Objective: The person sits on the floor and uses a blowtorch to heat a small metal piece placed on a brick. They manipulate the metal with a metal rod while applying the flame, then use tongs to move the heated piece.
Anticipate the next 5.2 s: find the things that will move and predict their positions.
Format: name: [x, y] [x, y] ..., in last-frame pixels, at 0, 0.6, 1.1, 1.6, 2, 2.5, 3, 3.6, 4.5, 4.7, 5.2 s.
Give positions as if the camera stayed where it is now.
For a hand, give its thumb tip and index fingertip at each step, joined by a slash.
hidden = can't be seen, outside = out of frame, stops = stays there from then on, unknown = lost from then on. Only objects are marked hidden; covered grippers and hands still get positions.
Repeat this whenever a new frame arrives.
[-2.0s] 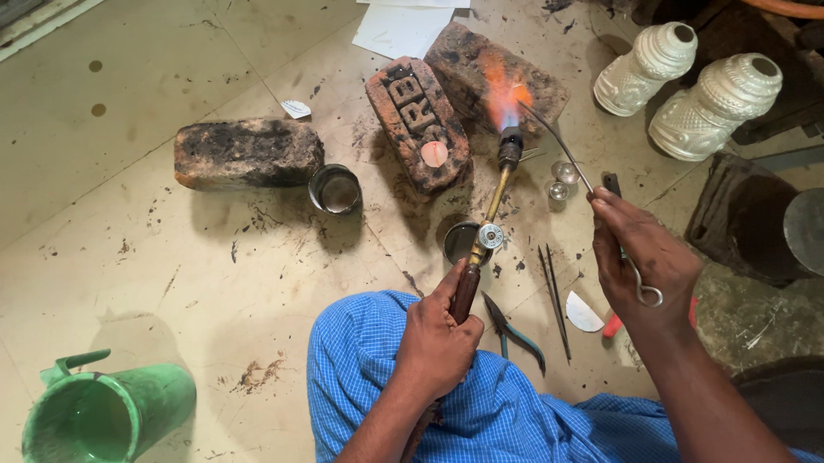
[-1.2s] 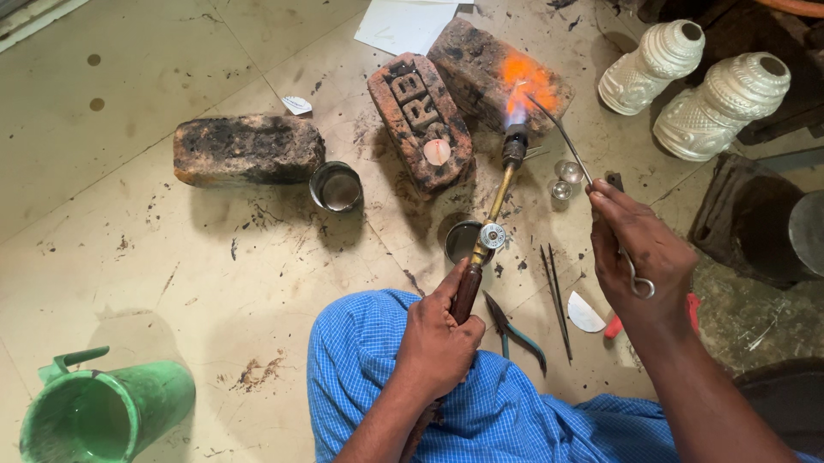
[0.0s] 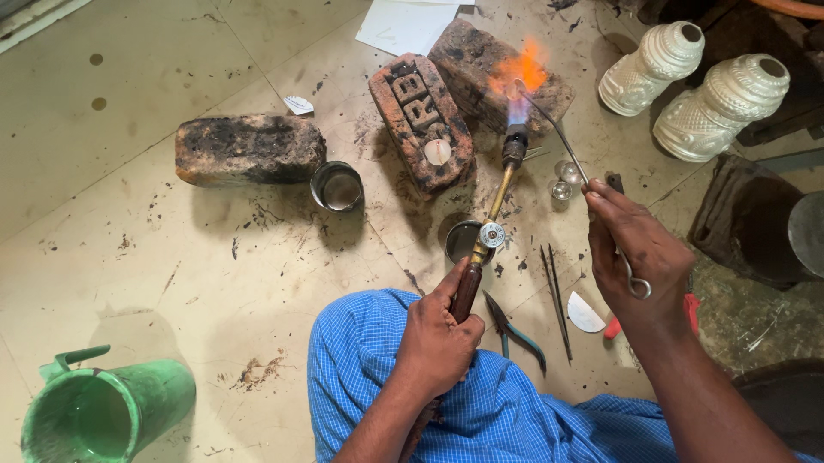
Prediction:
thin metal rod with looped end: [590, 186] [589, 186] [591, 187] [596, 189] [594, 191] [627, 203] [615, 309] [572, 339] stops
right hand: [593, 213]/[588, 194] [591, 212]/[587, 193] [595, 210]/[591, 193] [596, 213]/[593, 194] [597, 214]/[594, 196] [633, 232]/[636, 217] [614, 330]/[612, 315] [581, 380]/[583, 356] [575, 388]/[579, 365] stops

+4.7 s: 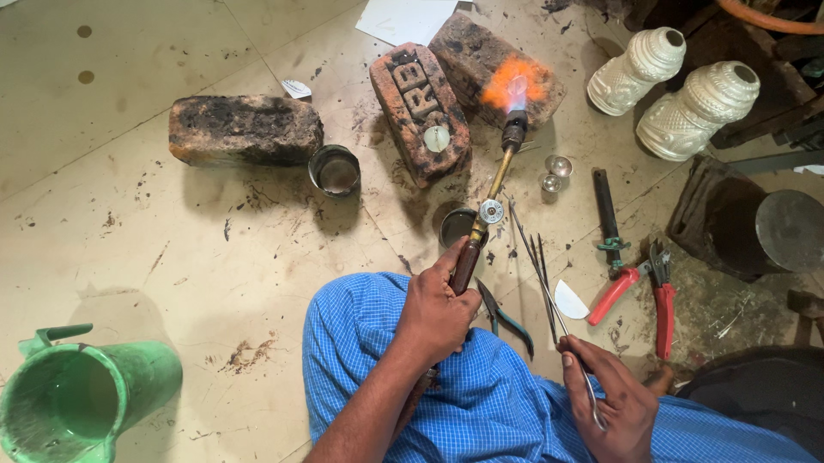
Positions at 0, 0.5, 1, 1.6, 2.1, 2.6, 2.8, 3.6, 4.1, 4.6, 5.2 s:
thin metal rod with looped end: [556, 315] [559, 313] [562, 315] [617, 264] [594, 211] [579, 205] [578, 201] [576, 197] stops
right hand: [569, 359]/[571, 340] [570, 359]/[573, 340] [577, 356]/[576, 336] [627, 317]/[631, 296] [593, 249]/[596, 224] [581, 241]/[580, 214] [578, 238]/[579, 211] [575, 233]/[575, 206] stops

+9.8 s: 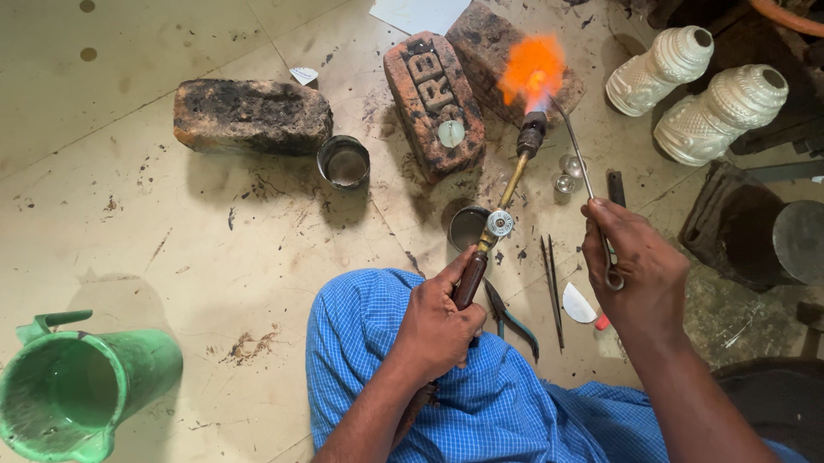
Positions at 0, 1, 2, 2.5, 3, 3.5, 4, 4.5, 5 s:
brass blowtorch with wooden handle: [494, 224] [490, 224] [493, 226] [494, 226] [493, 226] [508, 235] [498, 233] [389, 233] [366, 230]
thin metal rod with looped end: [590, 193] [583, 189] [578, 192] [579, 190] [583, 208] [616, 199] [636, 223] [535, 306] [498, 242]
long metal tweezers: [552, 292] [552, 292] [552, 292] [552, 292] [552, 292] [552, 292] [552, 292] [552, 292] [552, 274]
left hand: [471, 312]/[473, 246] [471, 312]/[473, 244] [471, 314]/[474, 249] [471, 315]/[472, 249] [470, 314]/[474, 248] [472, 324]/[481, 256] [474, 316]/[477, 248] [414, 321]/[409, 270] [382, 319]/[386, 289]
right hand: [590, 227]/[591, 205] [581, 222]/[583, 197] [577, 234]/[577, 202] [576, 227]/[577, 196] [582, 250]/[581, 216] [610, 247]/[612, 220] [626, 270]/[633, 244] [534, 376]/[537, 345] [549, 292]/[564, 261]

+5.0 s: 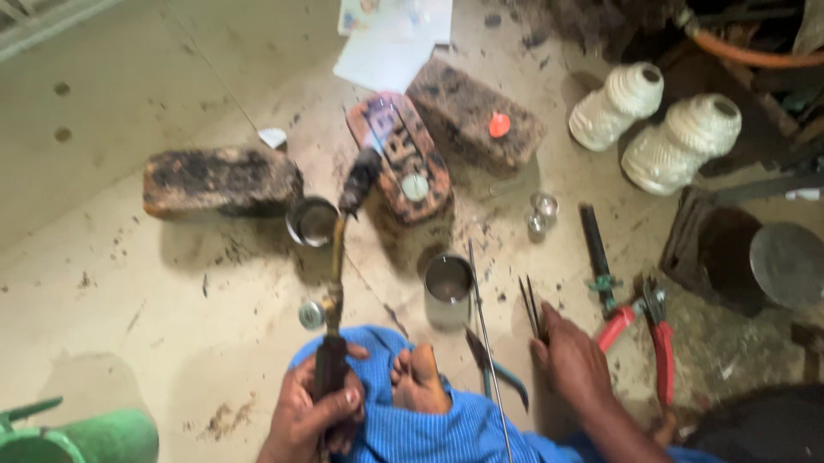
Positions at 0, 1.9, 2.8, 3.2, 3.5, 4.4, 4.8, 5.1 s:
brass blowtorch with wooden handle: [335, 298] [344, 266] [328, 271] [326, 272] [325, 270] [380, 315] [341, 304] [333, 309]
long metal tweezers: [534, 322] [546, 185] [457, 163] [437, 173] [461, 177] [518, 238] [519, 210] [448, 178]
small pointed metal cone: [500, 125] [505, 130] [410, 138] [393, 157] stops
small round silver cap: [415, 186] [415, 186] [415, 186] [415, 186] [415, 186] [486, 206] stops
left hand: [352, 395]/[360, 358] [358, 326]/[356, 314] [345, 364]/[355, 324] [343, 364]/[355, 324] [339, 363]/[352, 323] [366, 393]/[376, 364] [356, 397]/[359, 354] [352, 396]/[355, 355]
right hand: [534, 339]/[547, 304] [555, 215]/[555, 193] [472, 188]/[472, 168] [454, 192]/[455, 175] [477, 201]/[481, 181] [529, 249]/[530, 238] [530, 233]/[534, 213] [462, 198]/[461, 178]

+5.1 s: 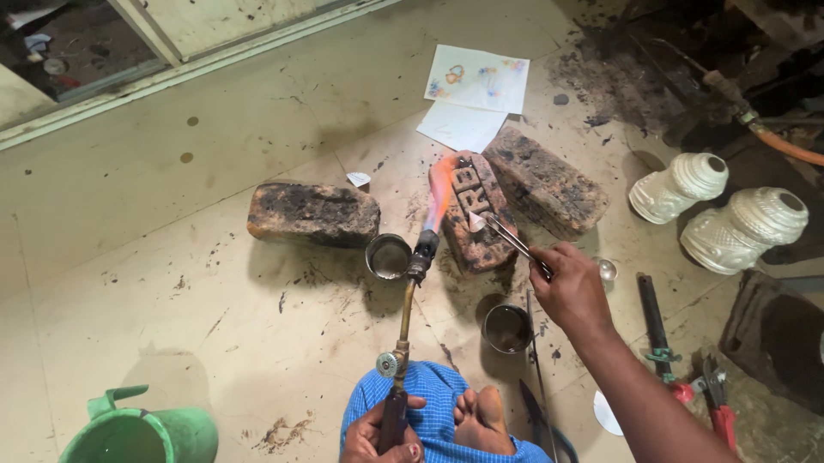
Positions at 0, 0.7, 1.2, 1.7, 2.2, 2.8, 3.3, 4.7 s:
brass blowtorch with wooden handle: [400, 356] [401, 357] [401, 356] [400, 356] [413, 360] [420, 391] [410, 389] [421, 396]
long metal tweezers: [523, 248] [527, 255] [527, 259] [526, 267] [567, 282] [599, 342] [580, 331] [526, 350]
small pointed metal cone: [476, 223] [488, 241] stops
left hand: [415, 445]/[416, 403] [414, 446]/[418, 403] [412, 445]/[418, 402] [412, 447]/[418, 401] [412, 455]/[423, 413] outside/[425, 430] outside/[421, 425] outside/[427, 441]
right hand: [532, 266]/[532, 249] [542, 276]/[539, 256] [539, 279]/[539, 261] [541, 283]/[540, 268] [584, 307]/[586, 292] [606, 357]/[610, 344] [593, 349]/[590, 337] [547, 366]/[534, 360]

